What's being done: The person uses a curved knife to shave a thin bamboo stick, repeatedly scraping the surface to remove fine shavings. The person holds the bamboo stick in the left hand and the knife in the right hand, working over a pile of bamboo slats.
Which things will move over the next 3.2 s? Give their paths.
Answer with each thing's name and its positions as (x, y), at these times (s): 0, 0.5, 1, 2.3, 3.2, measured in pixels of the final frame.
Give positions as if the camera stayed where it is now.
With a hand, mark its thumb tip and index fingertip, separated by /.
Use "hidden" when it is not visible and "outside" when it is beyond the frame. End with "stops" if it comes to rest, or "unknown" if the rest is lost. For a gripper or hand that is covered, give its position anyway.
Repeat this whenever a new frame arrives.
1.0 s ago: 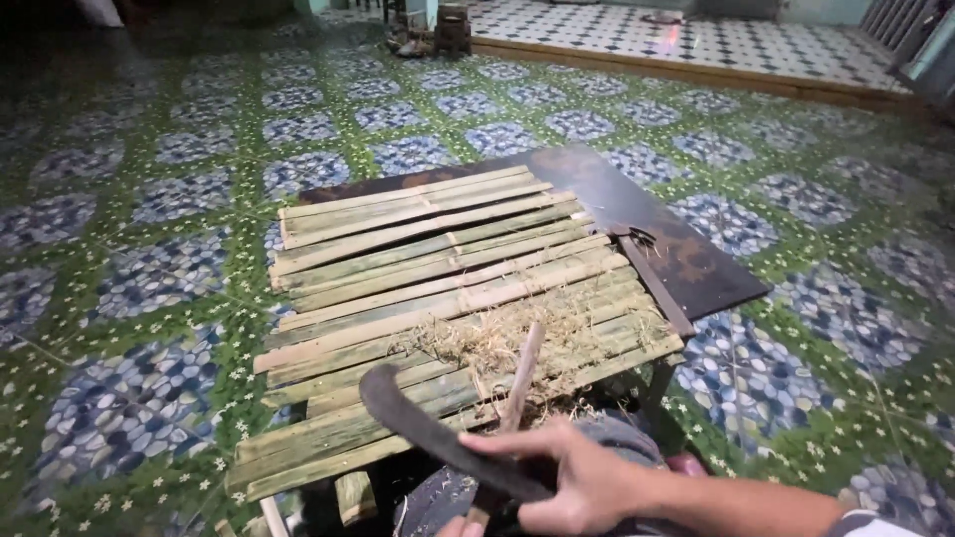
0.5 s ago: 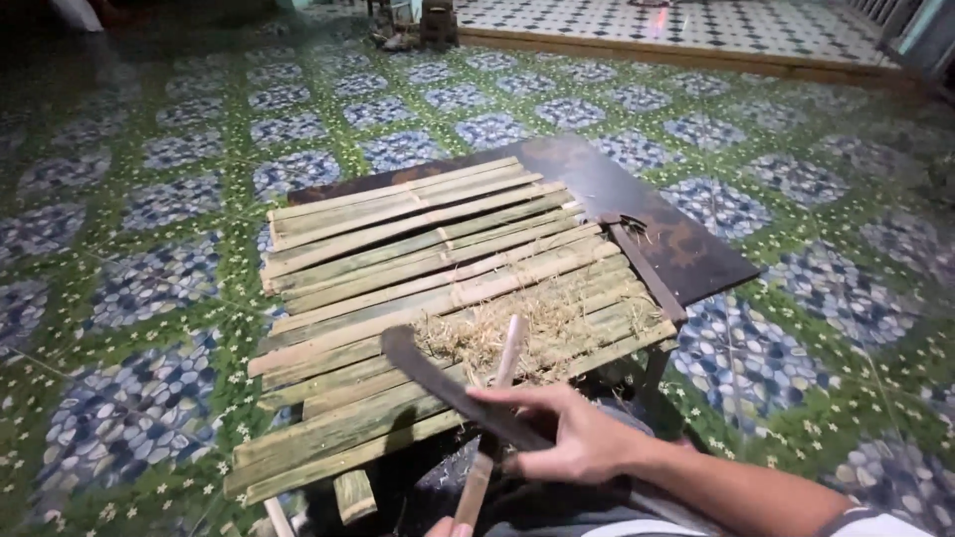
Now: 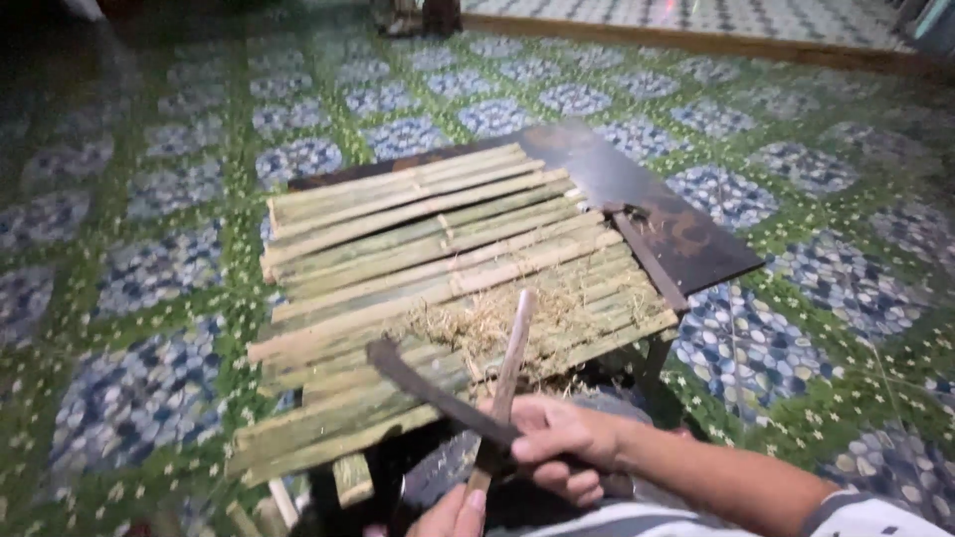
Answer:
curved dark knife: (470, 416) (492, 382) (502, 374) (499, 371) (478, 411)
thin bamboo stick: (501, 406) (498, 436) stops
left hand: (474, 502)/(477, 487) (474, 518)/outside outside outside (482, 533)/outside
right hand: (514, 455)/(473, 432) (525, 403)/(504, 413) (528, 394)/(522, 406) (525, 389)/(499, 390) (510, 435)/(501, 442)

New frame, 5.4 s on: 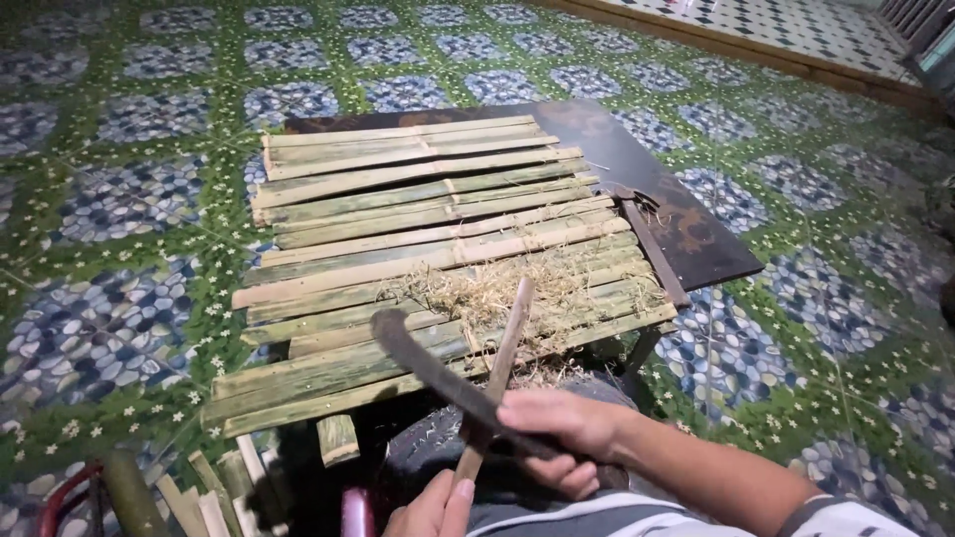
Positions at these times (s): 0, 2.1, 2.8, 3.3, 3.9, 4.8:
curved dark knife: (470, 400) (512, 340) (495, 363) (518, 340) (488, 390) (504, 364)
thin bamboo stick: (491, 400) (490, 395) (499, 394) (499, 389) stops
left hand: (464, 489)/(458, 523) (472, 486)/(465, 513) (472, 479)/(473, 506) unknown
right hand: (511, 404)/(517, 443) (536, 365)/(496, 368) (524, 395)/(501, 406) (533, 370)/(498, 376) (534, 455)/(511, 351) (538, 423)/(492, 352)

